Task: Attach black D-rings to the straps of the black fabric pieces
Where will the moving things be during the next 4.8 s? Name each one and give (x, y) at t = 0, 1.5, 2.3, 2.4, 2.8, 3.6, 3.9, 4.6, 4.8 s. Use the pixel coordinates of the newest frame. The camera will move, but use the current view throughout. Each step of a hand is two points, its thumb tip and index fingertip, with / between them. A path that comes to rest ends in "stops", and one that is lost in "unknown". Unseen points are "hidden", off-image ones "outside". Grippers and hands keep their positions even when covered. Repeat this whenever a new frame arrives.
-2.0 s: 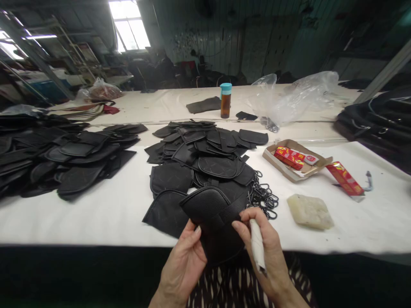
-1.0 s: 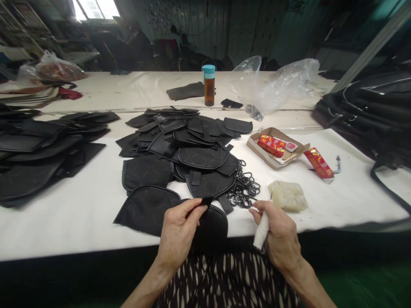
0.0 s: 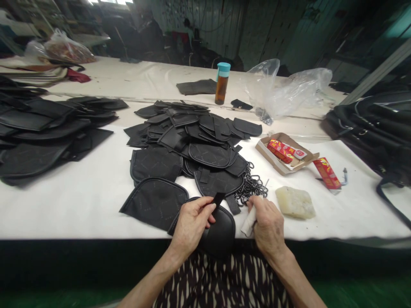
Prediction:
black fabric piece with strap: (215, 231) (206, 246) (205, 234) (204, 234) (203, 232) (209, 229) (208, 236) (211, 229) (203, 214)
awl with white wrapped handle: (250, 219) (239, 226) (238, 217) (232, 218) (225, 217) (239, 222) (226, 225) (233, 226) (232, 227)
black D-ring: hidden (223, 197) (215, 194) (214, 194) (213, 191) (206, 201) (202, 203) hidden hidden
left hand: (216, 204)/(218, 201) (210, 210)/(209, 209) (208, 203)/(208, 204) (208, 202)/(207, 204) (206, 200)/(207, 201) (204, 204)/(206, 190) (209, 209)/(207, 195) (205, 217)/(201, 208) (203, 213)/(215, 242)
right hand: (255, 205)/(248, 205) (235, 207)/(229, 211) (223, 197)/(228, 197) (219, 199)/(223, 198) (223, 202)/(217, 201) (224, 202)/(229, 201) (213, 205)/(221, 206) (222, 204)/(226, 204) (224, 206)/(225, 204)

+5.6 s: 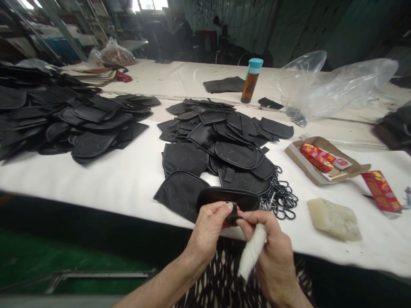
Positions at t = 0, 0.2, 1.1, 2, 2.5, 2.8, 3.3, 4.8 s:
black fabric piece with strap: (228, 200) (228, 200) (227, 200) (227, 204) (227, 207) (235, 218) (229, 204) (234, 198)
awl with white wrapped handle: (253, 249) (247, 234) (245, 232) (247, 238) (262, 232) (272, 220) (263, 213) hidden
black D-ring: hidden hidden hidden hidden hidden (226, 259) (229, 231) (234, 221)
left hand: (234, 203)/(241, 215) (233, 205)/(237, 219) (238, 213)/(240, 223) (235, 217)/(238, 230) (229, 213)/(238, 225) (230, 225)/(236, 238) (234, 209)/(238, 216) (234, 203)/(237, 211)
right hand: (244, 224)/(243, 223) (241, 215)/(242, 216) (237, 213)/(240, 217) (237, 216)/(241, 222) (252, 215)/(261, 217) (246, 212)/(256, 210) (247, 198)/(255, 200) unknown

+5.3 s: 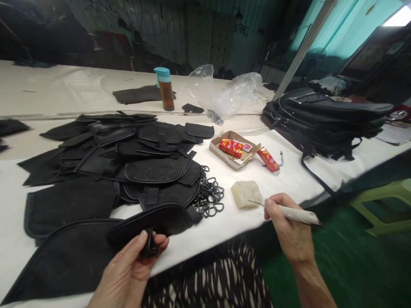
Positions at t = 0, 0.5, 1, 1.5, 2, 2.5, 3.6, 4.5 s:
black fabric piece with strap: (151, 224) (151, 230) (150, 233) (146, 239) (144, 241) (146, 242) (148, 244) (151, 242)
awl with white wrapped handle: (292, 214) (275, 203) (291, 212) (219, 240) (204, 245) (199, 257) (231, 258) (235, 257)
black D-ring: (151, 252) hidden hidden hidden hidden hidden hidden (145, 280)
left hand: (149, 234)/(154, 233) (155, 241)/(158, 238) (155, 241)/(156, 239) (147, 248)/(157, 247) (145, 250)/(157, 248) (143, 248)/(155, 254) (148, 246)/(158, 252) (151, 248)/(162, 252)
right hand: (267, 199)/(270, 214) (257, 193)/(261, 205) (265, 199)/(268, 212) (196, 233)/(198, 247) (178, 241)/(182, 251) (171, 253)/(176, 261) (200, 249)/(205, 250) (207, 250)/(211, 247)

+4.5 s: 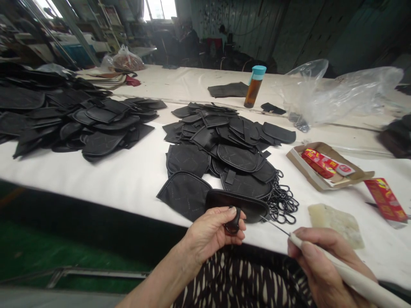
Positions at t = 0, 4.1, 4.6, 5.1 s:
black fabric piece with strap: (183, 195) hidden (232, 207) (236, 221)
awl with white wrapped handle: (340, 269) (310, 250) (273, 225) (288, 221)
right hand: (301, 241)/(298, 242) (303, 232)/(293, 218) (275, 212)/(266, 209) (295, 214)/(280, 203)

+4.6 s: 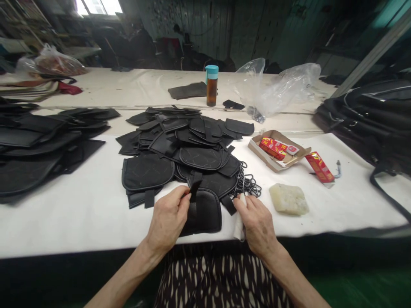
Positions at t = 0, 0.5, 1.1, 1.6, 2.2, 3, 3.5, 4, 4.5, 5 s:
black fabric piece with strap: (200, 212) (206, 226) (208, 227) (205, 245) (202, 248) (202, 251) (201, 244) (198, 247) (196, 239) (198, 240)
awl with white wrapped handle: (240, 218) (252, 211) (269, 222) (232, 203) (225, 212) (217, 223) (217, 227) (210, 219) (212, 221) (204, 220)
black D-ring: hidden hidden (254, 209) (217, 190) (211, 192) (208, 198) (205, 201) (202, 197) (200, 198) (198, 199)
left hand: (190, 195)/(192, 197) (200, 199)/(201, 198) (203, 200)/(204, 199) (204, 208)/(203, 208) (203, 210)/(201, 209) (203, 211)/(203, 212) (201, 210)/(203, 210) (199, 210)/(200, 212) (196, 206)/(198, 205) (198, 208)/(201, 204)
right hand: (240, 206)/(233, 205) (255, 203)/(243, 196) (263, 209)/(260, 207) (225, 192)/(226, 187) (221, 198)/(218, 196) (220, 207)/(210, 210) (218, 213)/(208, 216) (213, 207)/(203, 210) (211, 203)/(205, 206) (207, 203)/(200, 205)

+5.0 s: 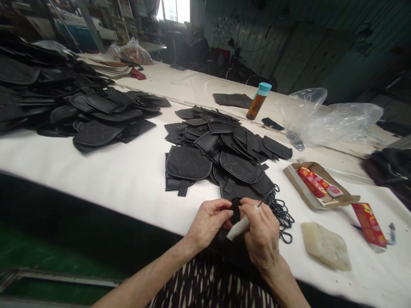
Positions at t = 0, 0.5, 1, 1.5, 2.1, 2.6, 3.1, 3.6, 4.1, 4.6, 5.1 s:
black fabric piece with strap: (230, 244) (226, 244) (226, 243) (233, 235) (231, 225) (229, 225) (226, 219) stops
awl with white wrapped handle: (240, 227) (238, 234) (242, 237) (256, 224) (262, 231) (230, 294) (238, 251) (234, 249) (236, 247) (235, 246) (253, 236)
left hand: (235, 213)/(237, 210) (233, 211)/(233, 202) (233, 211)/(233, 199) (230, 210)/(232, 200) (225, 217)/(227, 239) (230, 221)/(232, 231) (228, 219)/(234, 234) (223, 218)/(230, 230) (233, 224)/(236, 239) (231, 223)/(233, 238) (228, 223)/(232, 233)
right hand: (246, 212)/(239, 211) (246, 217)/(236, 215) (247, 219)/(238, 219) (241, 210)/(250, 211) (245, 211)/(255, 211) (229, 263)/(216, 280) (236, 237)/(237, 236) (235, 233)/(235, 235) (235, 232)/(237, 237) (237, 234)/(237, 238) (244, 219)/(251, 222)

